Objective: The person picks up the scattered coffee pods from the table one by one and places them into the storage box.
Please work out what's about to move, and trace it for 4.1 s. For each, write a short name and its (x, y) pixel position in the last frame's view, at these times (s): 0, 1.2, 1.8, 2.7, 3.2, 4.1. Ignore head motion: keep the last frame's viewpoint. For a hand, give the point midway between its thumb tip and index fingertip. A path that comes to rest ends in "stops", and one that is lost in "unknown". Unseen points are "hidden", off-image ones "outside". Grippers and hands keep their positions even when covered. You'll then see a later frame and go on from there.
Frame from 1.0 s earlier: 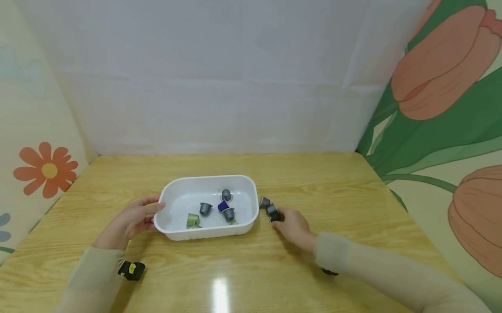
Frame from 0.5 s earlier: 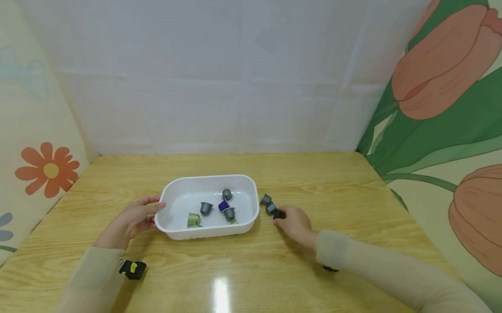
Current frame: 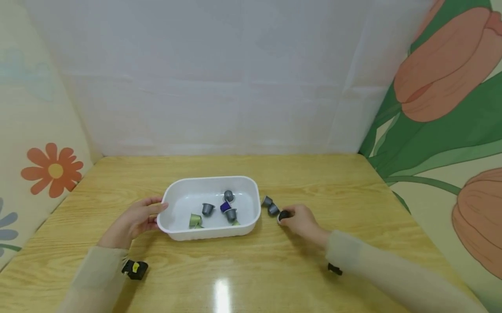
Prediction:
black coffee pod: (284, 216) (281, 199) (272, 194) (257, 192) (248, 185) (236, 203)
right hand: (273, 216) (271, 198) (264, 192) (246, 191) (238, 185) (236, 184)

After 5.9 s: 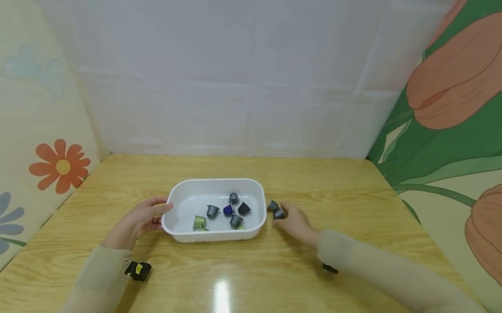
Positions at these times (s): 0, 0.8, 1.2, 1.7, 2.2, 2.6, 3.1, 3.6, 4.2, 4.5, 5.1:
gray coffee pod: (279, 214) (282, 211) (285, 206) (288, 196) (285, 194) (278, 192) (261, 188) (253, 188) (244, 187) (236, 188) (225, 188)
right hand: (269, 212) (268, 213) (272, 209) (276, 196) (272, 195) (265, 193) (248, 190) (239, 190) (233, 189) (224, 188) (210, 188)

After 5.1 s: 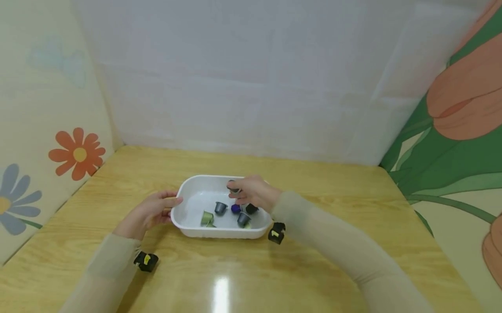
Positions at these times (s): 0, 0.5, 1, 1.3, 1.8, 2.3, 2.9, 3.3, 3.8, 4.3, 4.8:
gray coffee pod: (234, 186) (224, 193) stops
dark gray coffee pod: (280, 207) (280, 207) (280, 207) (280, 207) (280, 207) (280, 207) (281, 205) (281, 205) (281, 205) (286, 200) (289, 192)
right hand: (219, 185) (238, 183) (272, 178) (280, 183) (279, 191) (273, 199) (267, 202) (265, 204) (267, 204) (271, 199) (274, 192)

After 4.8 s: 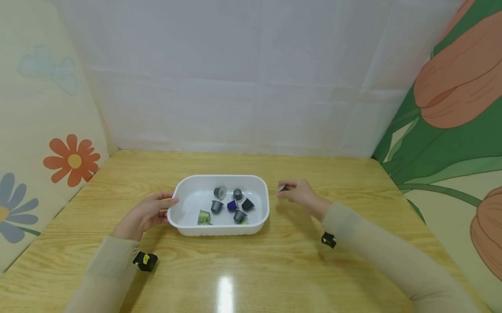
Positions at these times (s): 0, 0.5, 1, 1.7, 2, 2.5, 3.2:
dark gray coffee pod: (283, 188) (280, 179) (271, 175) (251, 172) (242, 171) (228, 173) (214, 178)
right hand: (269, 188) (266, 178) (256, 175) (237, 173) (226, 173) (213, 174) (199, 178)

